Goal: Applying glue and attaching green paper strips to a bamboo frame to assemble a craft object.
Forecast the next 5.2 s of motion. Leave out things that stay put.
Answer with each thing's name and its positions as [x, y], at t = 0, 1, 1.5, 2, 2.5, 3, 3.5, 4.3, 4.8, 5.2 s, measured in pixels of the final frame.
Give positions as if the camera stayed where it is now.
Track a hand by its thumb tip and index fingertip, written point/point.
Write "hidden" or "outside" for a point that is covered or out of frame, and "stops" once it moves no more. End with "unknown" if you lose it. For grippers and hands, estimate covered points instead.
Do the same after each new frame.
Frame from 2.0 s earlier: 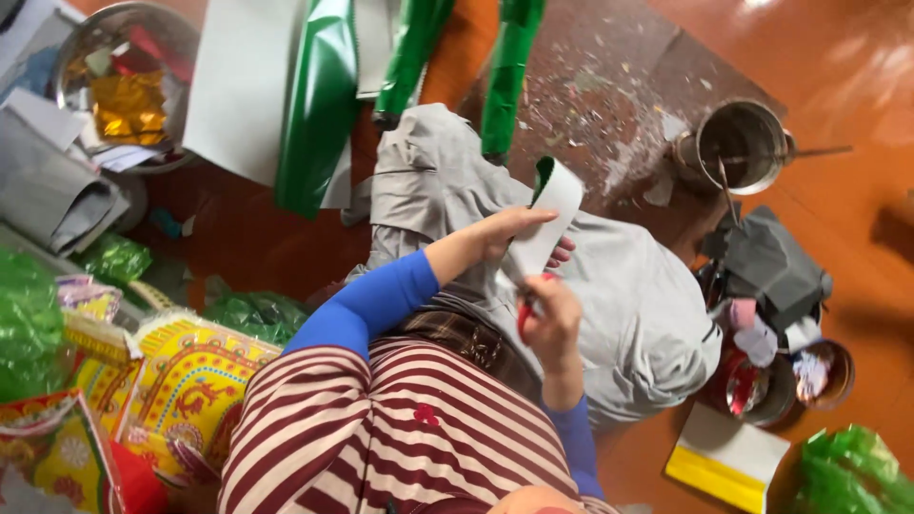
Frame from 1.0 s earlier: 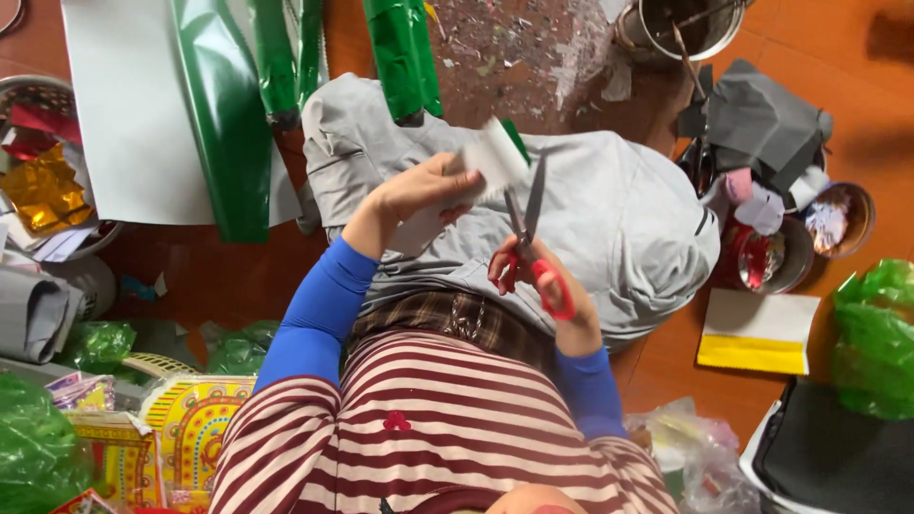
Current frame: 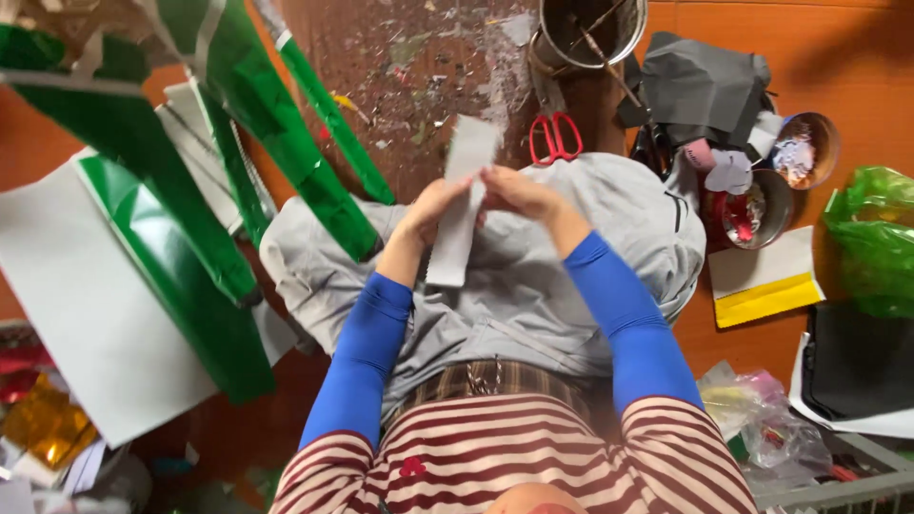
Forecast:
glue brush: [611, 69] [602, 84] [497, 119] [435, 93] [474, 206] [497, 197] [487, 131] [492, 122] [596, 83] [596, 83]
green and white paper strip: hidden [490, 125] [442, 115] [432, 120] [444, 146] [442, 144] [463, 153] [465, 159] [459, 166] [461, 168]
stack of green and white paper strips: [461, 203] [513, 141] [489, 121] stops
left hand: [464, 176]/[482, 184] [457, 170]/[456, 168] [448, 171]/[451, 161] [450, 170]/[452, 168] [446, 174]/[455, 172] [443, 169]/[454, 166] [467, 191]/[482, 185] stops
right hand: [478, 163]/[454, 171] [592, 132]/[592, 113] [518, 142]/[510, 125] [477, 148]/[457, 121] [520, 245]/[507, 228] [536, 242]/[523, 223] [518, 177]/[502, 157] [518, 156]/[506, 135] [616, 98]/[601, 93] [500, 226]/[486, 211]

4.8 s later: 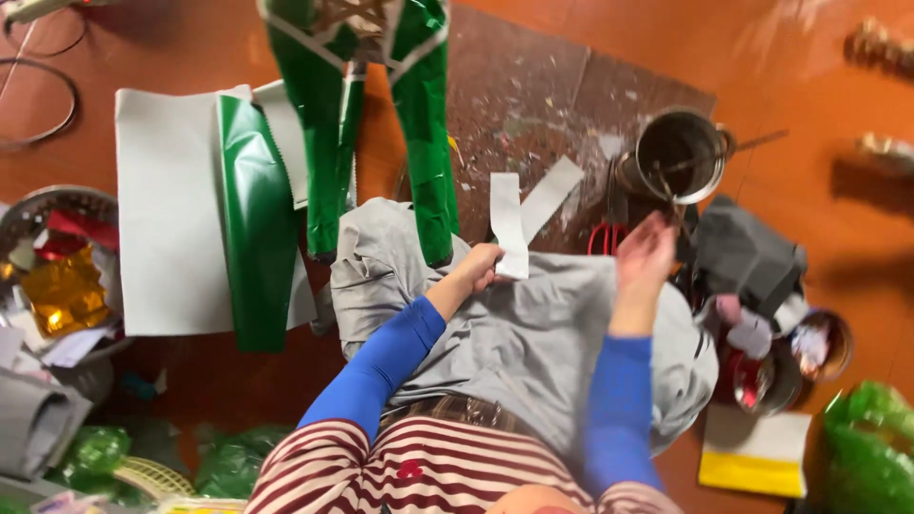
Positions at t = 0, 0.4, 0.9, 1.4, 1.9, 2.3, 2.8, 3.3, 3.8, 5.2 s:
green and white paper strip: [507, 226] [511, 226] [518, 225] [531, 252] [433, 176] [378, 64] [504, 132] [475, 107] [470, 71] [388, 54]
left hand: [507, 248]/[516, 250] [508, 248]/[518, 251] [510, 242]/[511, 237] [511, 262]/[512, 247] [339, 195]/[332, 192] [263, 86]/[278, 87] [479, 147]/[477, 140] [370, 154]/[388, 145] [365, 90]/[380, 63] [400, 72]/[382, 40]
right hand: [665, 223]/[654, 214] [529, 286]/[523, 268] [538, 266]/[539, 261] [534, 257]/[536, 238] [529, 171]/[530, 160] [501, 64]/[493, 66] [488, 172]/[537, 135] [489, 106]/[475, 82] [468, 67]/[439, 60] [424, 54]/[439, 16]

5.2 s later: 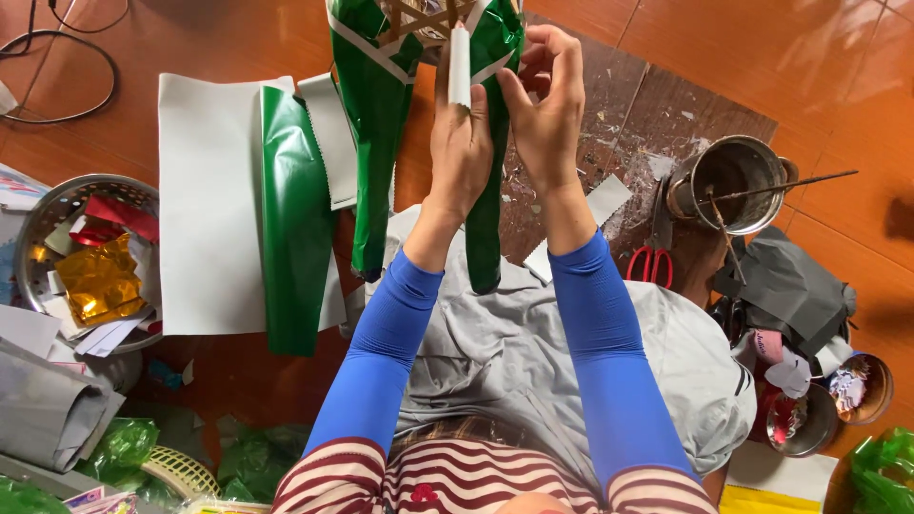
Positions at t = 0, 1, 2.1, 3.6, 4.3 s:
glue brush: [725, 236] [725, 236] [725, 236] [725, 236] [788, 247]
bamboo frame with green legs: [428, 79] [431, 78] [431, 76] [557, 146] [557, 146]
green and white paper strip: [464, 66] [495, 48] [484, 40] hidden hidden
stack of green and white paper strips: [600, 204] [600, 204] [600, 204] [597, 227] [670, 228]
left hand: [475, 87]/[458, 47] [504, 110]/[458, 51] [497, 192]/[440, 139] [537, 235]/[532, 224] [539, 237]/[535, 228]
right hand: [503, 69]/[529, 31] [511, 65]/[521, 77] [487, 58]/[548, 4] [561, 251]/[563, 246] [734, 243]/[741, 235]

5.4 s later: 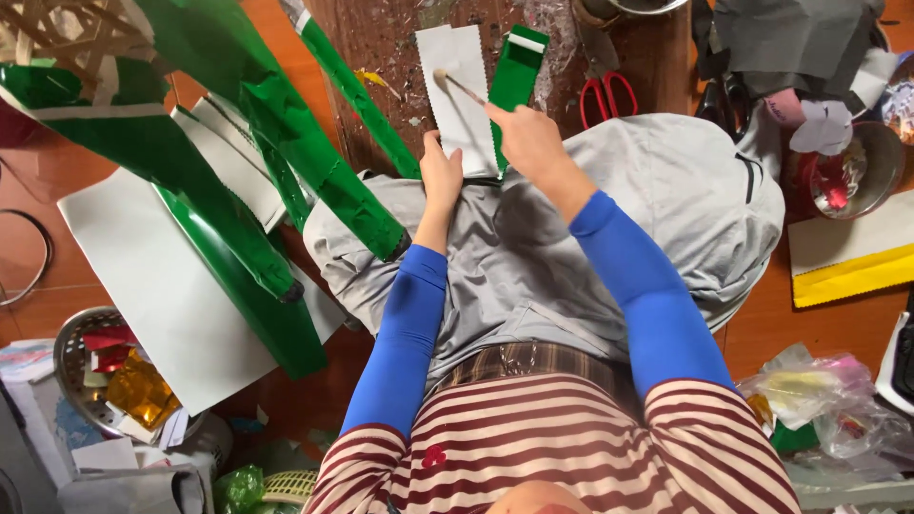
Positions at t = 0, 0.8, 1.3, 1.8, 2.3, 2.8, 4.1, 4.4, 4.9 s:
glue brush: [470, 93] [491, 200] [505, 181] [443, 91] [475, 72] outside stops
green and white paper strip: [451, 103] [458, 121] [453, 123] [451, 120] [456, 115] [454, 115] [223, 80] [157, 7] outside
left hand: [460, 151]/[440, 133] [449, 144]/[457, 141] [447, 147]/[466, 141] [452, 153]/[469, 147] [452, 151]/[469, 143] [451, 148]/[468, 140] [138, 177]/[145, 167] [58, 89]/[83, 84] [56, 94]/[78, 90]
right hand: [503, 123]/[484, 103] [530, 231]/[518, 214] [533, 215]/[525, 196] [479, 127]/[465, 103] [502, 109]/[497, 85] [582, 69]/[563, 54] outside outside outside

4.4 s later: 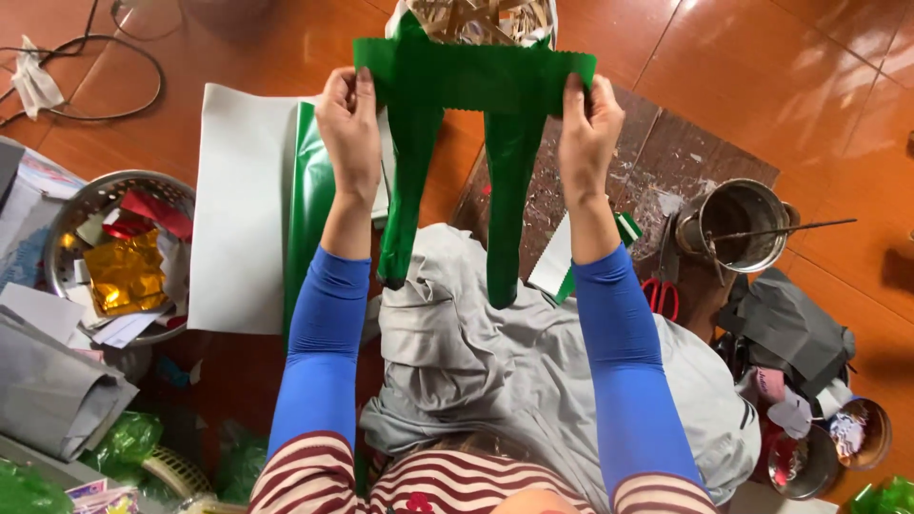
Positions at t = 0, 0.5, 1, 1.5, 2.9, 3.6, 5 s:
bamboo frame with green legs: [464, 121] [464, 121] [464, 121] [464, 121] [464, 121] [473, 113] [486, 109]
green and white paper strip: [474, 77] [479, 70] [448, 241] [493, 234] [485, 118] [471, 88] [445, 74]
left hand: [366, 67]/[378, 74] [363, 70]/[374, 76] [417, 249]/[412, 240] [494, 275]/[494, 267] [410, 95]/[433, 98] [423, 75]/[410, 47] [425, 84]/[382, 38]
right hand: [575, 73]/[560, 87] [577, 76]/[561, 88] [493, 280]/[512, 232] [464, 269]/[508, 207] [495, 118]/[477, 102] [462, 90]/[467, 85] [458, 64]/[460, 39]

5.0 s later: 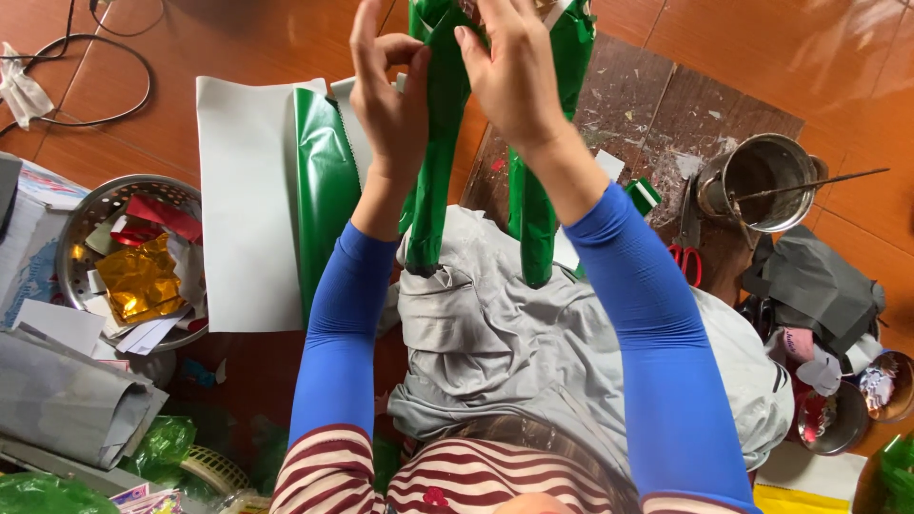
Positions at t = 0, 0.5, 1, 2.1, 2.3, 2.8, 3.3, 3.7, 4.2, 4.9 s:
glue brush: [744, 226] [744, 226] [744, 226] [744, 226] [744, 226] [756, 242] [706, 238] [626, 199] [596, 237] [613, 305]
bamboo frame with green legs: [493, 71] [494, 74] [497, 90] [507, 91] stops
green and white paper strip: hidden hidden hidden [587, 183] [576, 189] [582, 189] [581, 192] [572, 193] [567, 201] [567, 213]
left hand: [425, 49]/outside [422, 48]/[379, 3] [400, 60]/[431, 22] [553, 254]/[551, 220] [547, 249]/[548, 218] [554, 242]/[551, 225] [553, 236]/[549, 209] [557, 233]/[543, 219] [547, 249]/[555, 239] [549, 231]/[561, 228]

